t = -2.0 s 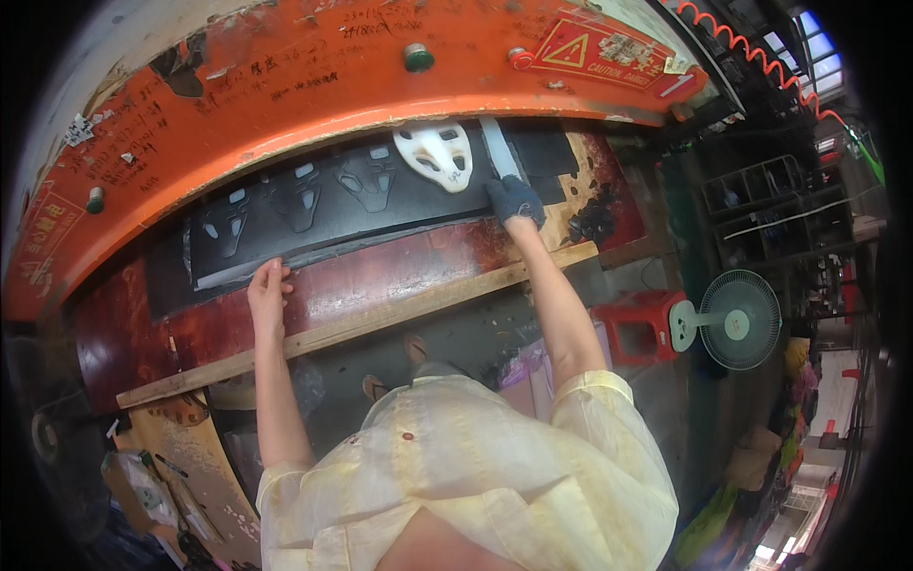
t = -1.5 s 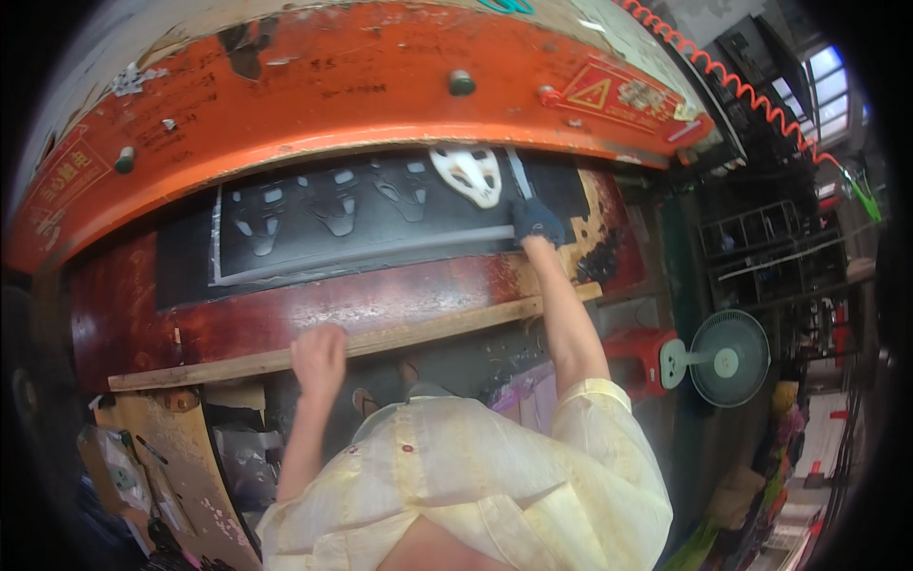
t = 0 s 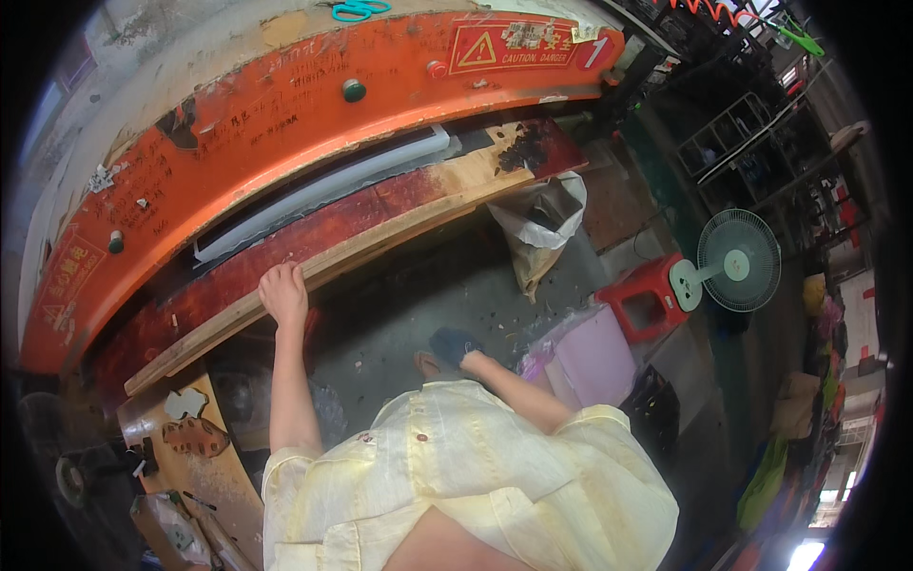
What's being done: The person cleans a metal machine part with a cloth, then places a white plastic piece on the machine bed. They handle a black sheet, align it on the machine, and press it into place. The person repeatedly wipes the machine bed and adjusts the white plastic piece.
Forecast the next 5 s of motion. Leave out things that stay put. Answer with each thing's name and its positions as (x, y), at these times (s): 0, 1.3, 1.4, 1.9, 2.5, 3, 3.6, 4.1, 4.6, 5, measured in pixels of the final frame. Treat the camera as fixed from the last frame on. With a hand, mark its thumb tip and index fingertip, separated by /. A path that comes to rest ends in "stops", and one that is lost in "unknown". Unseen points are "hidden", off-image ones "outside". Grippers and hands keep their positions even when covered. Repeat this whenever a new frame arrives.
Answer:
white plastic cutting die: hidden (373, 194) (374, 195) (381, 211) (443, 188) (511, 203) (504, 197) stops
black sheet with cutouts: (321, 178) (321, 178) (321, 178) (304, 270) (306, 269) (304, 262) (309, 262) (299, 258) (298, 266) (294, 267)
black cut-out piece: hidden hidden hidden hidden (366, 224) (366, 224) (366, 224) (366, 224) (345, 214) (348, 218)
red sliding press table with wooden rail: (335, 231) (321, 380) (325, 379) (341, 370) stops
left hand: (296, 268)/(291, 266) (336, 396)/(334, 395) (336, 400)/(333, 398) (334, 343)/(326, 313) (286, 345)/(292, 329) (399, 323)/(412, 320) (405, 286)/(406, 284) (390, 270)/(385, 264) (387, 293)/(390, 301) (369, 283)/(379, 280)
right hand: (434, 346)/(435, 342) (365, 234)/(386, 178) (367, 231)/(387, 176) (366, 224)/(383, 188) (444, 178)/(434, 175) (495, 224)/(515, 194) (407, 274)/(388, 234) (393, 262)/(382, 256) (357, 246)/(361, 251) (360, 264)/(354, 256)

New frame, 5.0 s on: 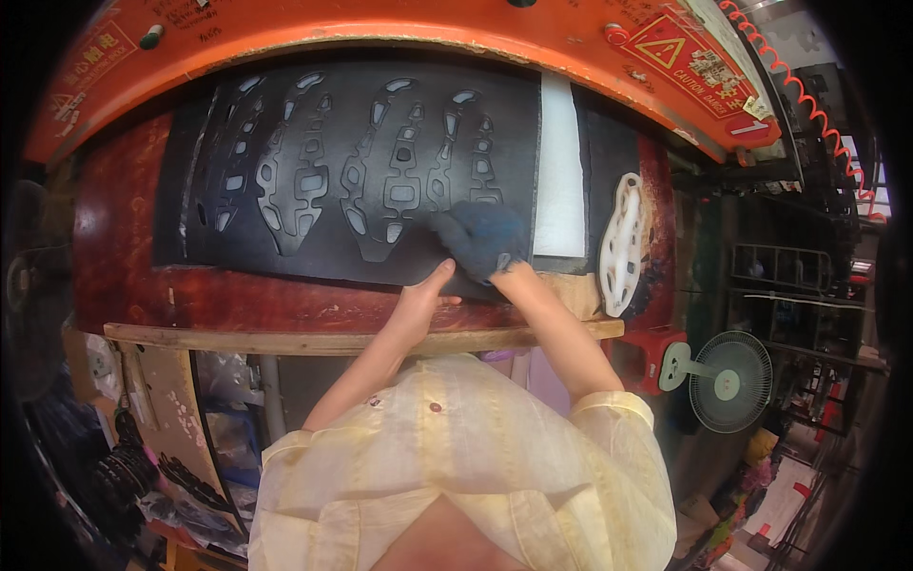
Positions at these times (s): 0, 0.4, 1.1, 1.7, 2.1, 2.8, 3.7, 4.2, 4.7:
black cut-out piece: (465, 164) (471, 148) (474, 156) (474, 188) (436, 121) (466, 208) (490, 286) (531, 305) (490, 229)
left hand: (446, 255)/(455, 249) (462, 283)/(463, 270) (417, 313)/(443, 331) (470, 259)/(469, 237) (356, 139)/(335, 141) (444, 260)/(446, 265) (453, 133)/(460, 106) (450, 127)/(458, 105) (483, 250)/(485, 244)
right hand: (447, 227)/(444, 211) (457, 79)/(476, 79) (510, 163)/(521, 181) (532, 201)/(544, 193) (518, 188)/(543, 168) (489, 138)/(485, 158) (593, 475)/(573, 457) (731, 414)/(683, 430) (601, 236)/(627, 230)

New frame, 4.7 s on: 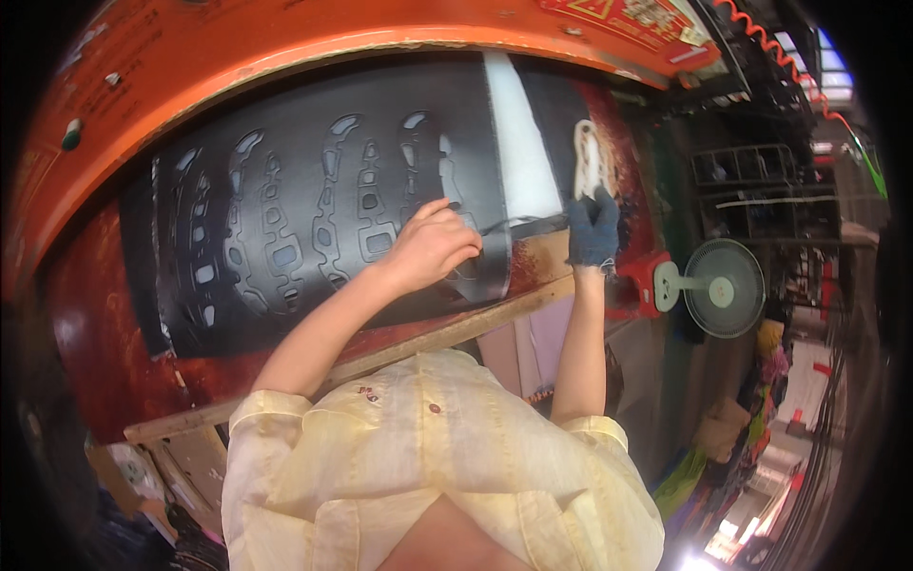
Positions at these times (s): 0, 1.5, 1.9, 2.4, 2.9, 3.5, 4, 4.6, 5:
black cut-out piece: (478, 236) (432, 226) (431, 228) (432, 236) (422, 222) (431, 234) (433, 226) (437, 212) (429, 206)
left hand: (473, 252)/(473, 246) (442, 289)/(430, 299) (435, 292)/(423, 296) (472, 282)/(464, 264) (435, 270)/(421, 263) (437, 290)/(430, 274) (450, 292)/(443, 279) (361, 157)/(359, 155) (381, 134)/(377, 113)
right hand: (576, 204)/(598, 191) (444, 283)/(437, 273) (449, 277)/(441, 269) (451, 266)/(452, 262) (435, 265)/(439, 250) (443, 284)/(451, 277) (457, 281)/(462, 279) (427, 156)/(413, 147) (407, 147)/(400, 137)

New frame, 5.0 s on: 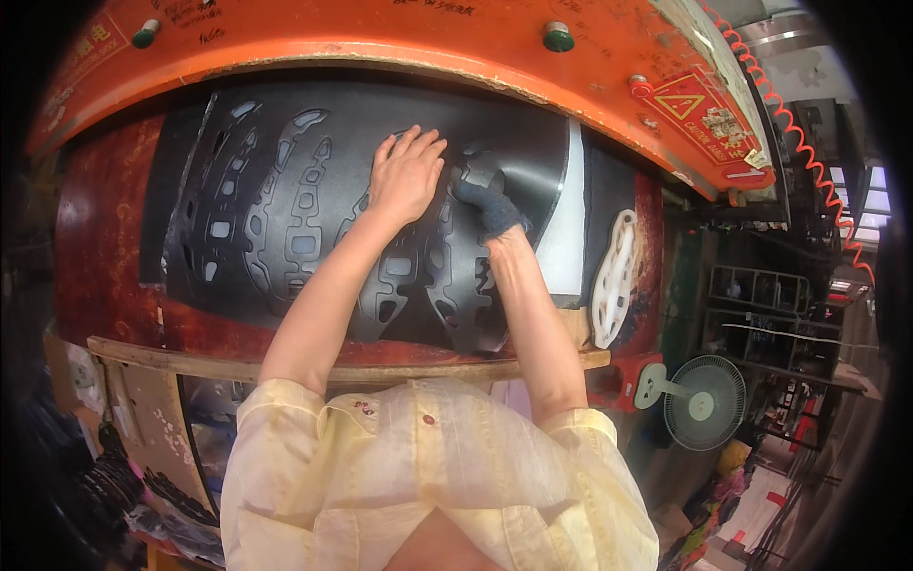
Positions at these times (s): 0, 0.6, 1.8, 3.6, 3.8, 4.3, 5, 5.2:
black sheet with cutouts: (368, 214) (361, 210) (354, 214) (352, 214) (351, 216) (348, 216) (346, 212) (348, 219)
black cut-out piece: (459, 250) (459, 245) (454, 233) (495, 296) (503, 295) (469, 296) (501, 305) (476, 294)
left hand: (438, 162)/(441, 140) (436, 163)/(441, 141) (429, 155)/(442, 132) (414, 214)/(421, 190) (411, 213)/(417, 190) (421, 218)/(430, 201) (424, 214)/(431, 197) (386, 196)/(402, 187)
right hand: (458, 184)/(455, 171) (482, 165)/(475, 158) (470, 185)/(466, 165) (448, 256)/(440, 256) (454, 254)/(447, 256) (452, 264)/(442, 249) (459, 258)/(449, 248) (467, 252)/(454, 247)

